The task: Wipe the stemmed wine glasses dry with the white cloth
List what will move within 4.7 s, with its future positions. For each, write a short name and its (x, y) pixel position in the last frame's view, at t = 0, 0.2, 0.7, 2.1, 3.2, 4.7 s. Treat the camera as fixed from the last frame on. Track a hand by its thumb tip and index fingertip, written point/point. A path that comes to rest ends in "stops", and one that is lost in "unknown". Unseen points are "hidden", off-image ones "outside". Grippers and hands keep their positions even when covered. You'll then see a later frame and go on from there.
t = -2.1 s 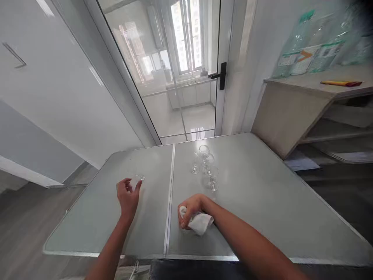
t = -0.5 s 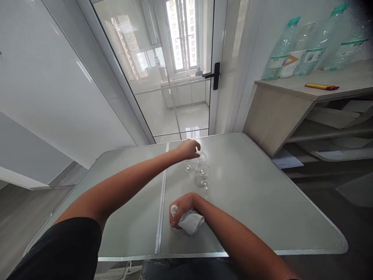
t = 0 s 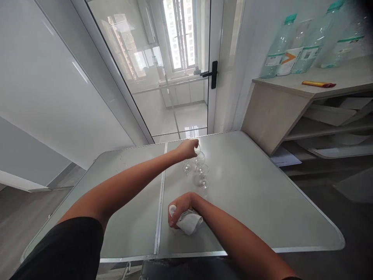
bunch of clear wine glasses: (195, 160) (195, 160) (195, 160) (111, 201) (113, 197) (79, 206)
left hand: (195, 156)/(198, 150) (194, 157)/(197, 148) (192, 157)/(195, 157) (108, 193)/(111, 192) (111, 191)/(115, 186) (209, 179)/(205, 164)
right hand: (172, 229)/(176, 228) (172, 229)/(176, 228) (172, 228)/(175, 228) (177, 227)/(184, 227) stops

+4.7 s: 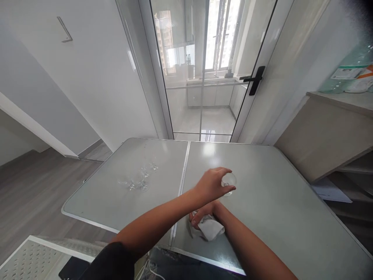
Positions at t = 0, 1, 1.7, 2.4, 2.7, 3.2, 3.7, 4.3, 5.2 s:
white cloth: (210, 228) (195, 227) (182, 186) (181, 192) (178, 198) (201, 180) (202, 175) (197, 189) (195, 186)
clear stemmed wine glass: (228, 183) (153, 171) (154, 174) (154, 174) (154, 174) (154, 174) (155, 175) (185, 182) (188, 184)
left hand: (234, 188)/(232, 171) (157, 170)/(149, 161) (185, 189)/(184, 184) (167, 191)/(165, 179) (165, 187)/(168, 185) (164, 187)/(154, 178) (160, 172)/(155, 170) (187, 189)/(183, 178) (190, 189)/(190, 177)
right hand: (195, 226)/(197, 225) (193, 208)/(188, 218) (193, 187)/(186, 175) (194, 181)/(190, 181) (189, 197)/(187, 191) (206, 173)/(207, 178) (210, 168)/(213, 174) (196, 181)/(197, 181) (197, 178)/(192, 168)

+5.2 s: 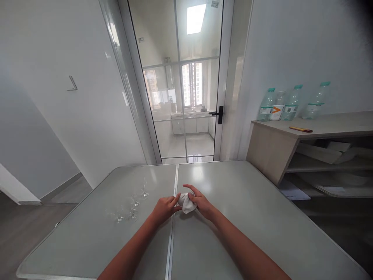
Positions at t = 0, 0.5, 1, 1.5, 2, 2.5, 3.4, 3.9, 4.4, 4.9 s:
white cloth: (187, 203) (186, 207) (190, 207) (188, 203) (184, 207) (188, 195) (190, 195) (188, 190) (188, 201) (184, 204)
clear stemmed wine glass: (181, 201) (181, 201) (182, 203) (182, 200) (178, 209) (183, 196) (185, 198) (185, 199) (183, 204) (180, 205)
left hand: (183, 208)/(182, 197) (182, 207)/(183, 198) (184, 206)/(183, 205) (183, 206)/(183, 193) (178, 204)/(177, 213) (182, 201)/(182, 191) (184, 203)/(184, 193) (183, 203)/(183, 192) (183, 207)/(186, 201) (183, 207)/(182, 208)
right hand: (188, 194)/(183, 187) (185, 203)/(178, 197) (186, 203)/(182, 189) (185, 198)/(183, 191) (185, 212)/(177, 201) (187, 192)/(188, 185) (191, 189)/(190, 187) (195, 193)/(189, 188) (186, 195)/(186, 196) (186, 206)/(183, 203)

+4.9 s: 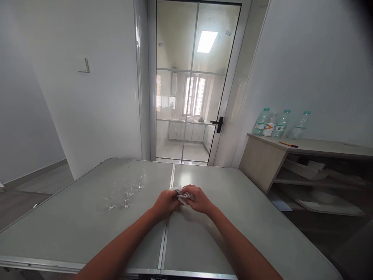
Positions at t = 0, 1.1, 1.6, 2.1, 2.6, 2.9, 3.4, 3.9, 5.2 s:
white cloth: (184, 196) (184, 176) (189, 189) (186, 189) (181, 199) (181, 197) (177, 204) (177, 204) (189, 192)
clear stemmed wine glass: (180, 197) (178, 192) (185, 194) (179, 191) (178, 189) (177, 190) (177, 191) (176, 189) (179, 194)
left hand: (180, 201)/(179, 202) (178, 192)/(177, 195) (184, 202)/(181, 204) (181, 192)/(178, 191) (181, 191)/(177, 189) (180, 193)/(179, 185) (177, 187)/(179, 186) (178, 189)/(179, 185) (185, 203)/(183, 186)
right hand: (185, 199)/(182, 195) (184, 194)/(175, 183) (187, 186)/(186, 187) (184, 189)/(179, 185) (178, 195)/(178, 195) (182, 200)/(179, 192) (180, 202)/(177, 196) (181, 200)/(178, 196) (188, 188)/(188, 184)

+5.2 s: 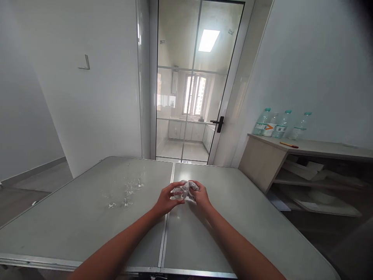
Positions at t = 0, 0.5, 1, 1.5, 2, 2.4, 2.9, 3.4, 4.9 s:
white cloth: (189, 191) (191, 189) (191, 195) (189, 213) (190, 214) (190, 212) (202, 203) (205, 202) (187, 203)
clear stemmed wine glass: (180, 193) (180, 193) (176, 186) (176, 187) (178, 187) (184, 183) (206, 181) (209, 182) (211, 183)
clear stemmed wine glass: (140, 180) (140, 180) (140, 180) (140, 180) (140, 180) (140, 180) (140, 180) (142, 179) (182, 185)
left hand: (185, 202)/(184, 185) (186, 202)/(185, 186) (180, 190)/(177, 179) (180, 190)/(177, 180) (181, 190)/(177, 178) (170, 181)/(164, 173) (156, 177)/(140, 169) (151, 175)/(142, 170) (178, 189)/(176, 180)
right hand: (188, 187)/(189, 183) (189, 187)/(188, 182) (193, 184)/(194, 190) (185, 208)/(171, 199) (185, 209)/(173, 201) (188, 205)/(180, 197) (203, 193)/(202, 191) (206, 192)/(206, 191) (184, 191)/(185, 192)

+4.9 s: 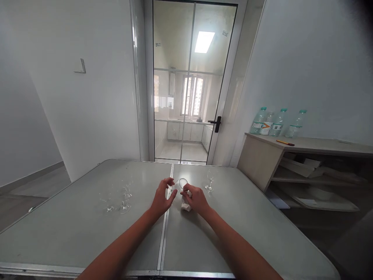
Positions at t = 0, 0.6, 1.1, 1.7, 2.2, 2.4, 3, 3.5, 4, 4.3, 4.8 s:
white cloth: (186, 204) (188, 200) (185, 188) (188, 189) (189, 195) (189, 190) (183, 197) (184, 190) stops
clear stemmed wine glass: (180, 186) (174, 186) (177, 186) (177, 186) (174, 185) (176, 188) (178, 195) stops
left hand: (176, 191)/(174, 181) (175, 189)/(173, 181) (177, 192)/(177, 181) (178, 190)/(177, 180) (174, 189)/(174, 179) (176, 192)/(177, 181) (176, 198)/(182, 188) (176, 198)/(181, 189) (180, 198)/(180, 186) (180, 195)/(178, 190) (178, 200)/(179, 191)
right hand: (182, 192)/(183, 193) (194, 180)/(191, 179) (185, 188)/(186, 180) (188, 183)/(188, 183) (195, 177)/(190, 180) (200, 175)/(192, 174) (181, 203)/(179, 180) (180, 196)/(178, 181) (185, 187)/(186, 177) (185, 196)/(183, 179) (185, 192)/(183, 182)

